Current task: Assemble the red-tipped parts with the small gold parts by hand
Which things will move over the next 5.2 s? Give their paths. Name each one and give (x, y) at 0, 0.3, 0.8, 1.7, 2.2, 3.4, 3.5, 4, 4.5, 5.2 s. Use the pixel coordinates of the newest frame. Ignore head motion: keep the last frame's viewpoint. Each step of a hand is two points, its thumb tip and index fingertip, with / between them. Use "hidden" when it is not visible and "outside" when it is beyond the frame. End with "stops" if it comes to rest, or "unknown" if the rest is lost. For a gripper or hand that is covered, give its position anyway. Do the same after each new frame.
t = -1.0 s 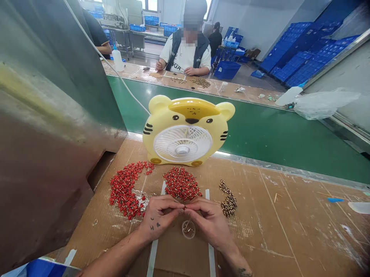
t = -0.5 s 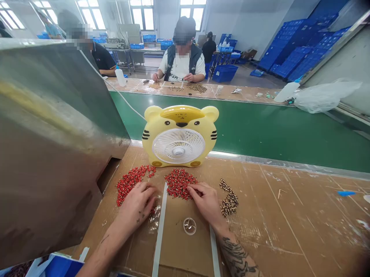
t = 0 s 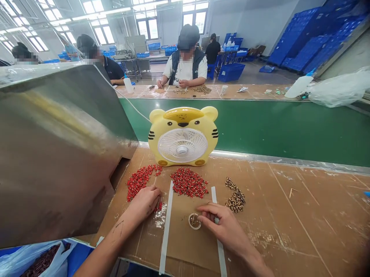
thin wooden toothpick: (195, 220) (195, 220) (194, 220) (196, 218) (194, 202) (198, 216) (197, 222) stops
small red-tipped part: hidden hidden hidden (183, 197) (185, 199) (184, 200) (184, 200) (183, 198) (183, 198) (187, 202)
right hand: (199, 215)/(196, 212) (195, 212)/(194, 217) (195, 219)/(194, 225) (200, 217)/(201, 223) (203, 202)/(201, 204) (204, 212)/(203, 217) (202, 219)/(202, 223) (231, 201)/(226, 201) (229, 202)/(226, 208) (196, 205)/(191, 204)

